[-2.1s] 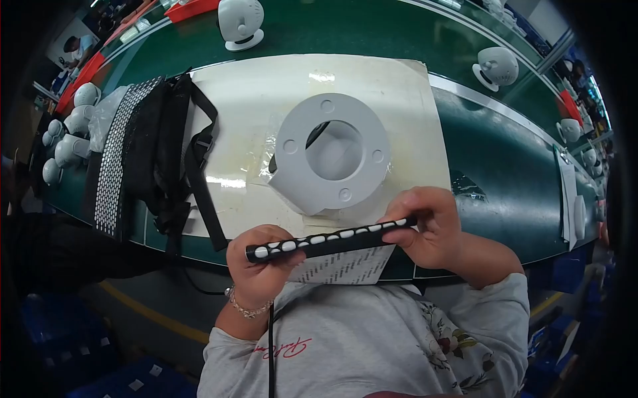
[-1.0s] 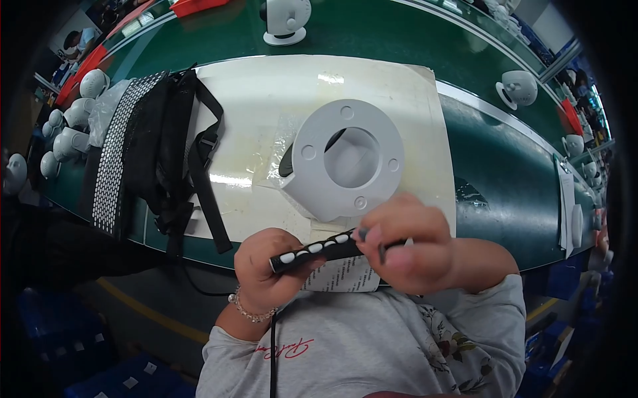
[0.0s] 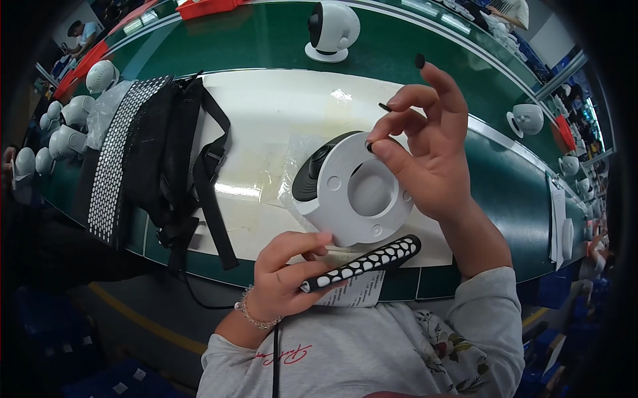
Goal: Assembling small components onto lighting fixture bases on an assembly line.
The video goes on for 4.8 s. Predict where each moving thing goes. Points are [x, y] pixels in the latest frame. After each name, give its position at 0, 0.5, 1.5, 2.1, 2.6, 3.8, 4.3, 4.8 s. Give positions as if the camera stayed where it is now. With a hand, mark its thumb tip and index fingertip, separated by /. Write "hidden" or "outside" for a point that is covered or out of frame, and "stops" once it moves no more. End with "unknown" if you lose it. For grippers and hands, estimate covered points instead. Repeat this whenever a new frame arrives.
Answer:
black adhesive pad sheet: [359, 271] [357, 266] [352, 262] [334, 276] [356, 254] [354, 260] [354, 256] [347, 252]
white round fixture: [354, 189] [352, 189] [352, 189] [361, 185] [364, 187] [383, 170] [415, 33] [490, 84]
white round fixture: [333, 30] [333, 30] [333, 30] [333, 30] [333, 30] [333, 30] [333, 30] [483, 70]
small black rubber pad: [371, 147] [371, 144] [371, 139] [371, 139] [371, 139] [368, 127] hidden hidden
small black rubber pad: [385, 106] [368, 130] [334, 176] [334, 176] [334, 176] [331, 172] hidden hidden
small black rubber pad: [420, 61] [447, 122] [377, 228] [374, 226] [372, 225] [390, 219] hidden hidden
left hand: [335, 277]/[326, 266] [335, 269]/[328, 260] [340, 266]/[329, 253] [338, 260]/[321, 252] [336, 257]/[317, 252] [331, 266]/[314, 258] [334, 268]/[315, 257] [326, 260]/[312, 247]
right hand: [384, 151]/[424, 64] [393, 177]/[395, 136] [386, 229]/[393, 222] [358, 266]/[360, 253] [408, 202]/[412, 196] [420, 166]/[400, 152] [393, 75]/[393, 72] [455, 89]/[457, 86]

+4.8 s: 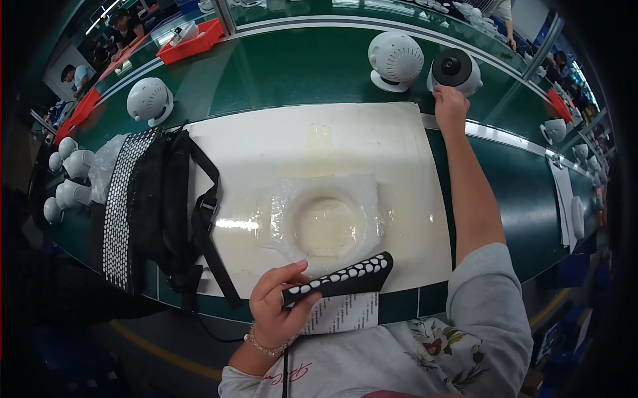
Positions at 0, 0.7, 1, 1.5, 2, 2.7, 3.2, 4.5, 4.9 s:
black adhesive pad sheet: [339, 285] [338, 298] [325, 303] [335, 296] [336, 299] [355, 293] [353, 291] [345, 290] [346, 300]
white round fixture: [456, 73] [333, 229] [333, 229] [333, 229] [333, 229] [331, 230] [326, 231] [331, 225] [333, 225]
left hand: [320, 293]/[304, 284] [318, 306]/[298, 300] [293, 308]/[278, 286] [312, 303]/[300, 298] [319, 302]/[301, 305] [333, 303]/[325, 296] [331, 300]/[324, 293] [330, 293]/[327, 281] [328, 304]/[330, 294]
right hand: [437, 94]/[439, 90] [336, 177]/[324, 162] [371, 305]/[374, 275] [381, 281]/[392, 249] [380, 289]/[400, 297] [370, 186]/[389, 117] [365, 208]/[364, 157] [358, 282]/[357, 256] [363, 299]/[363, 282]

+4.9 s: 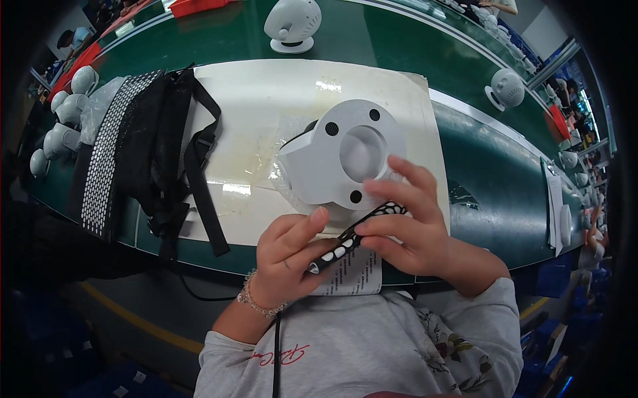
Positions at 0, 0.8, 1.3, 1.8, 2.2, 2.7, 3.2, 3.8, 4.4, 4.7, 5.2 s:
black adhesive pad sheet: [349, 245] [356, 233] [346, 247] [348, 239] [342, 243] [342, 234] [332, 244] [326, 249] [330, 248] [333, 247] [332, 253]
white round fixture: [344, 156] [349, 153] [374, 132] [484, 45] [508, 96] stops
white round fixture: [292, 23] [292, 23] [292, 23] [292, 23] [390, 16] [429, 22] [362, 162] [340, 161] stops
left hand: [326, 254]/[331, 237] [323, 247]/[327, 233] [315, 260]/[320, 241] [314, 250]/[308, 237] [309, 252]/[301, 239] [315, 242]/[306, 228] [304, 250]/[294, 243] [298, 257]/[283, 241] [311, 259]/[291, 257] [313, 258]/[292, 260] [312, 264]/[291, 257]
right hand: [370, 242]/[371, 221] [415, 188]/[410, 161] [385, 192]/[369, 172] [443, 82]/[441, 77] [360, 71]/[364, 64] [396, 56]/[380, 63] [373, 163]/[348, 178] [389, 236]/[382, 209] [389, 231]/[394, 215] [393, 233]/[402, 222] [390, 236]/[398, 225]

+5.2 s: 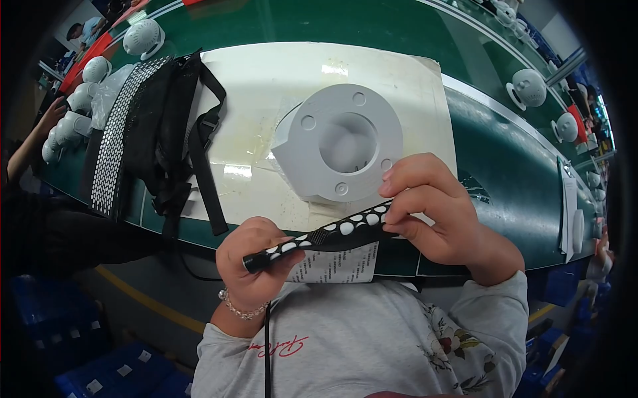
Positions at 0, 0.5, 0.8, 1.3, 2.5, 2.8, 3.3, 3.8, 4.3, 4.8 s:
black adhesive pad sheet: [325, 240] [319, 240] [324, 237] [334, 243] [349, 248] [344, 247] [359, 237] [365, 235] [360, 234] [357, 236]
white round fixture: [340, 143] [340, 143] [340, 143] [340, 143] [340, 143] [340, 143] [344, 149] [346, 149] [351, 151] [355, 145]
left hand: [305, 250]/[284, 241] [298, 254]/[279, 244] [298, 251]/[284, 241] [306, 252]/[286, 245] [332, 258]/[319, 246] [331, 255]/[323, 240] [331, 243]/[325, 231] [340, 242]/[333, 230] [345, 240]/[336, 226] [343, 238]/[335, 221]
right hand: [388, 227]/[396, 216] [380, 239]/[385, 218] [379, 233]/[382, 205] [389, 228]/[389, 210] [380, 243]/[409, 171] [392, 236]/[433, 178] [383, 110]/[396, 25] [349, 123]/[359, 31] [367, 147]/[351, 94] [370, 195]/[367, 187]

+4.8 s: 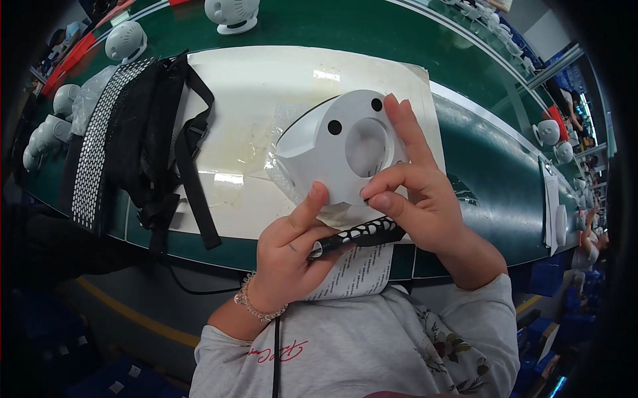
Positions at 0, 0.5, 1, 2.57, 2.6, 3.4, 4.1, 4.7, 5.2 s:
black adhesive pad sheet: [357, 244] [355, 242] [361, 236] [329, 228] [330, 228] [346, 247] [345, 236] [340, 236] [340, 236]
white round fixture: [344, 151] [343, 150] [339, 150] [472, 64] stops
white round fixture: [231, 10] [231, 10] [231, 10] [325, 4] [329, 4] [349, 150] stops
left hand: [342, 247]/[335, 230] [340, 244]/[330, 233] [337, 240]/[326, 231] [305, 239]/[289, 224] [305, 238]/[288, 224] [318, 257]/[311, 233] [312, 247]/[293, 226] [295, 233]/[283, 226] [302, 236]/[286, 229]
right hand: [374, 204]/[371, 196] [371, 232]/[366, 195] [400, 182]/[403, 174] [311, 47]/[314, 36] [308, 46]/[313, 33] [372, 109]/[361, 98] [387, 236]/[399, 198] [393, 243]/[407, 236] [377, 247]/[411, 226]

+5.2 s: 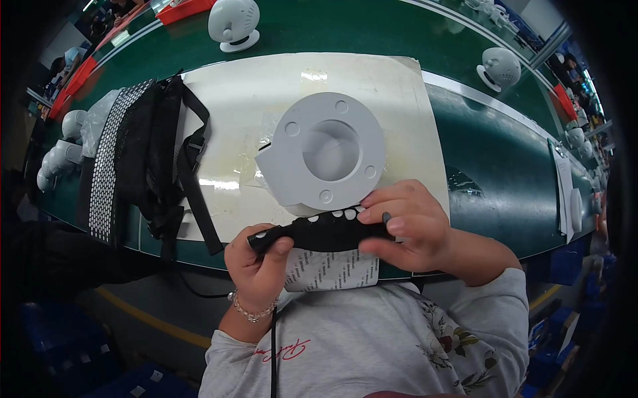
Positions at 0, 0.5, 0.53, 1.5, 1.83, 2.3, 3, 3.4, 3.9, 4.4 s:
black adhesive pad sheet: [323, 237] [334, 250] [334, 250] [353, 236] [353, 236] [350, 233] [343, 236] [341, 236] [334, 256] [359, 230]
white round fixture: [323, 152] [323, 152] [323, 152] [316, 156] [326, 161] [310, 160] [317, 156] [321, 155] [319, 154] [325, 155]
left hand: [290, 239]/[277, 233] [322, 253]/[306, 246] [321, 253]/[306, 243] [317, 242]/[315, 230] [319, 242]/[315, 230] [325, 241]/[317, 227] [321, 235]/[316, 223] [321, 232]/[314, 221] [314, 240]/[327, 232] [308, 240]/[325, 217]
right hand: [364, 246]/[385, 225] [366, 249]/[382, 233] [366, 249]/[385, 235] [364, 120]/[368, 45] [357, 128]/[363, 47] [325, 138]/[302, 82] [345, 204]/[345, 193] [345, 235]/[346, 190] [351, 243]/[349, 231] [386, 187]/[388, 178]

